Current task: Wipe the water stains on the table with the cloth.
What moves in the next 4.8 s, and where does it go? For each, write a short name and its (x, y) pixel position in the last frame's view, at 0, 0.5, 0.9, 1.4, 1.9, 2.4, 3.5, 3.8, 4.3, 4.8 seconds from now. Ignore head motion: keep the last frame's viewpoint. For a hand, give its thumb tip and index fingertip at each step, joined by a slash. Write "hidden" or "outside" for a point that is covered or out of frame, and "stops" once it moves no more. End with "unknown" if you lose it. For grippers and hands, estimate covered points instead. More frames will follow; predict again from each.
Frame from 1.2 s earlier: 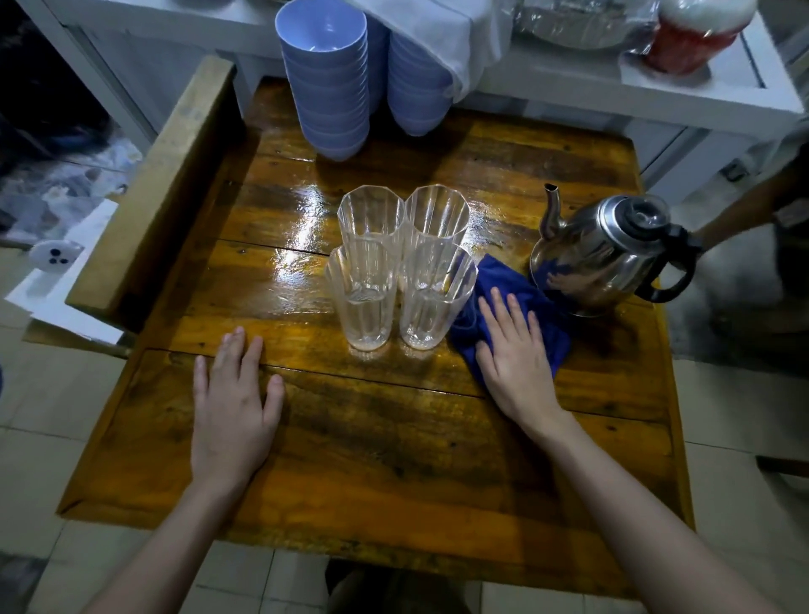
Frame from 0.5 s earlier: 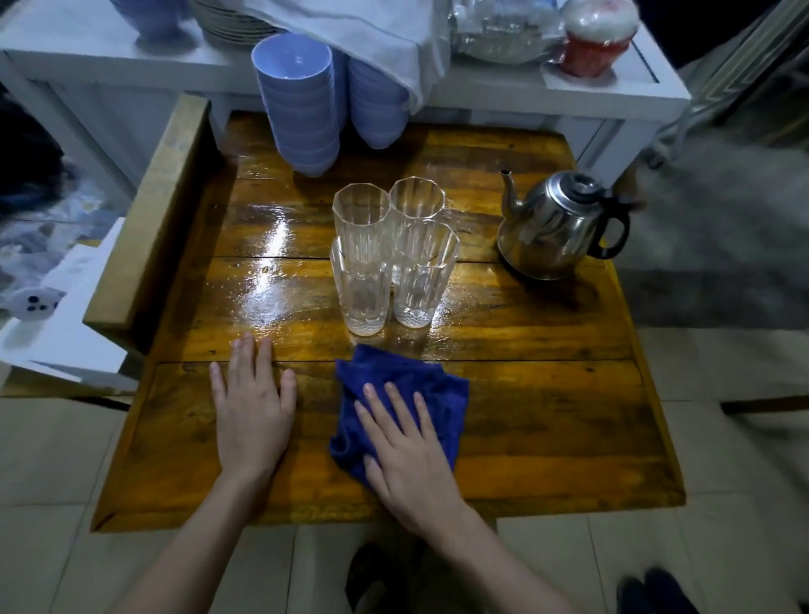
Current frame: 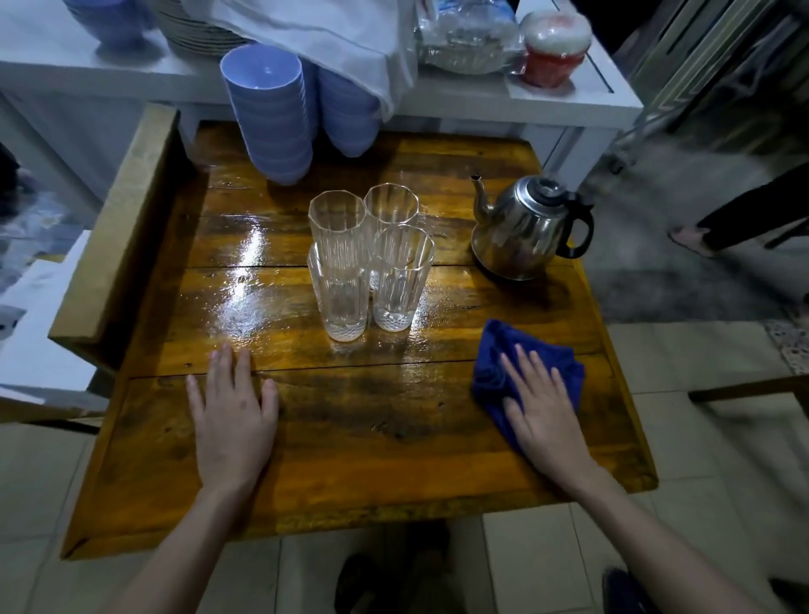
blue cloth: (526, 376) (445, 406) (492, 383) (313, 459) (462, 374) (239, 443) (481, 416) (547, 375) (533, 402) (553, 432)
left hand: (269, 379)/(241, 351) (268, 379)/(240, 352) (268, 380)/(242, 352) (211, 427)/(190, 392) (180, 438)/(158, 403) (168, 443)/(159, 404) (352, 416)/(344, 378) (355, 413)/(346, 375) (354, 415)/(346, 374) (330, 379)/(326, 369)
right hand: (506, 396)/(506, 355) (416, 456)/(405, 408) (476, 408)/(491, 360) (314, 501)/(308, 441) (449, 403)/(458, 366) (247, 486)/(242, 429) (493, 448)/(494, 401) (537, 399)/(548, 361) (536, 431)/(540, 388) (538, 372)/(544, 336)

